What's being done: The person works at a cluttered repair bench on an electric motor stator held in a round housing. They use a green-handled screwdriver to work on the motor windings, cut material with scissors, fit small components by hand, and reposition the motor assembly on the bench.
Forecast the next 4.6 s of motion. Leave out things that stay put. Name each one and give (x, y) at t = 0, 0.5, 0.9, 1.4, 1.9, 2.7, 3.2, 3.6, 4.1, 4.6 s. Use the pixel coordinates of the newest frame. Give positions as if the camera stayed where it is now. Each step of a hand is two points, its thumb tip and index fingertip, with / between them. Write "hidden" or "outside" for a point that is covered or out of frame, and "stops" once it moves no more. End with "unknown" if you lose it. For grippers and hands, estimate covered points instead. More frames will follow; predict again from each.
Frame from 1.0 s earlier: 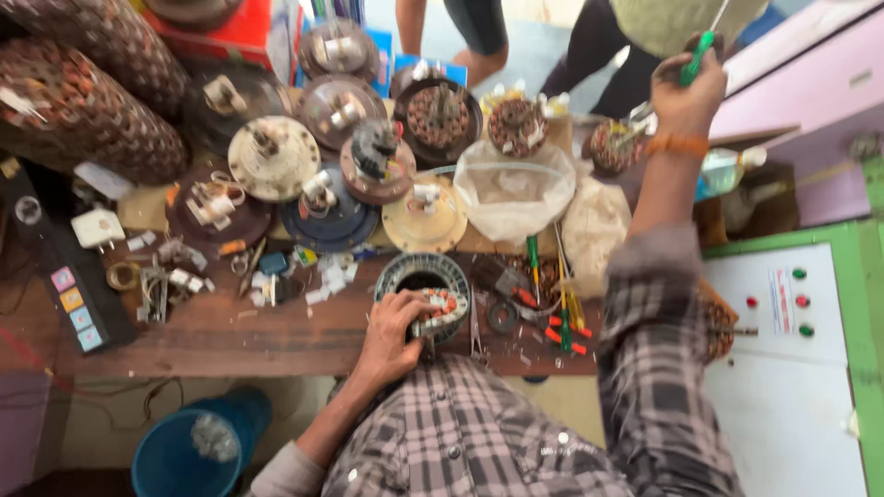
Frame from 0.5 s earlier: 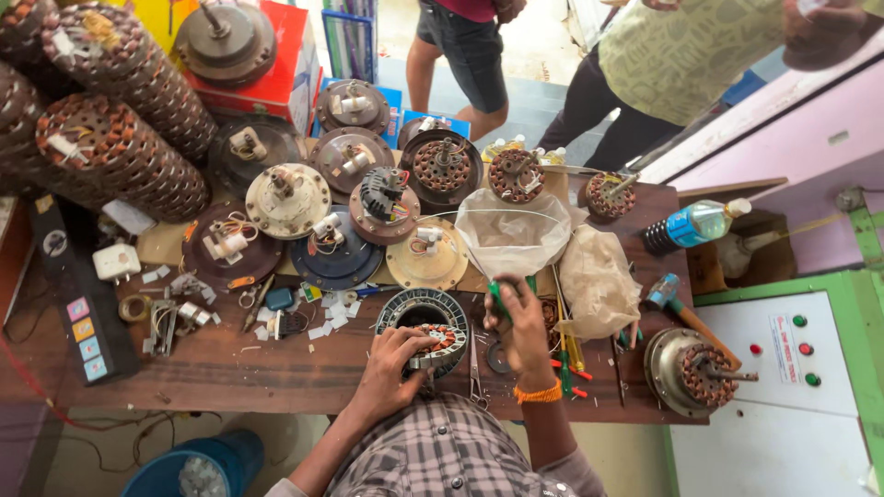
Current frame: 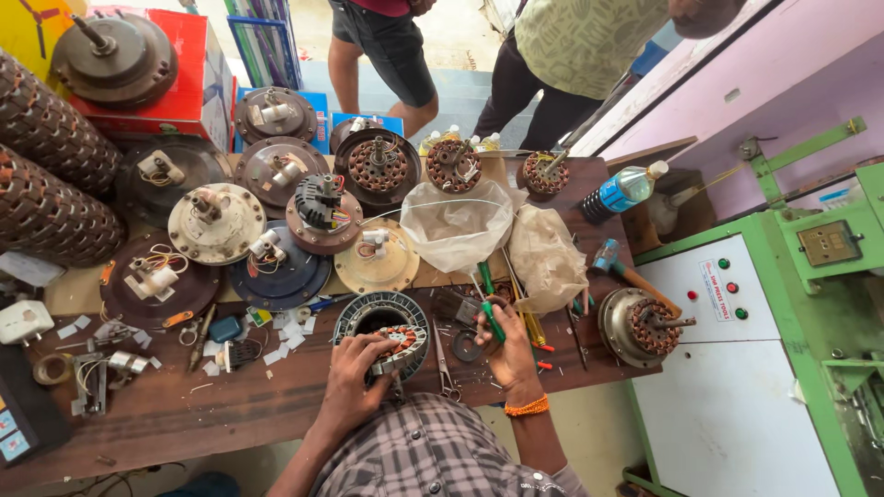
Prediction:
green-handled screwdriver: (488, 311) (618, 250) (494, 292) (479, 290) (499, 291) (478, 345) (482, 348) (471, 355) (463, 355) (447, 358)
right hand: (499, 307)/(491, 300) (629, 255)/(620, 248) (510, 286)/(501, 280) (488, 294)/(486, 285) (494, 327)/(496, 281) (469, 345)/(514, 314) (474, 340)/(513, 326) (463, 356)/(498, 337) (449, 358)/(483, 343) (427, 364)/(431, 351)

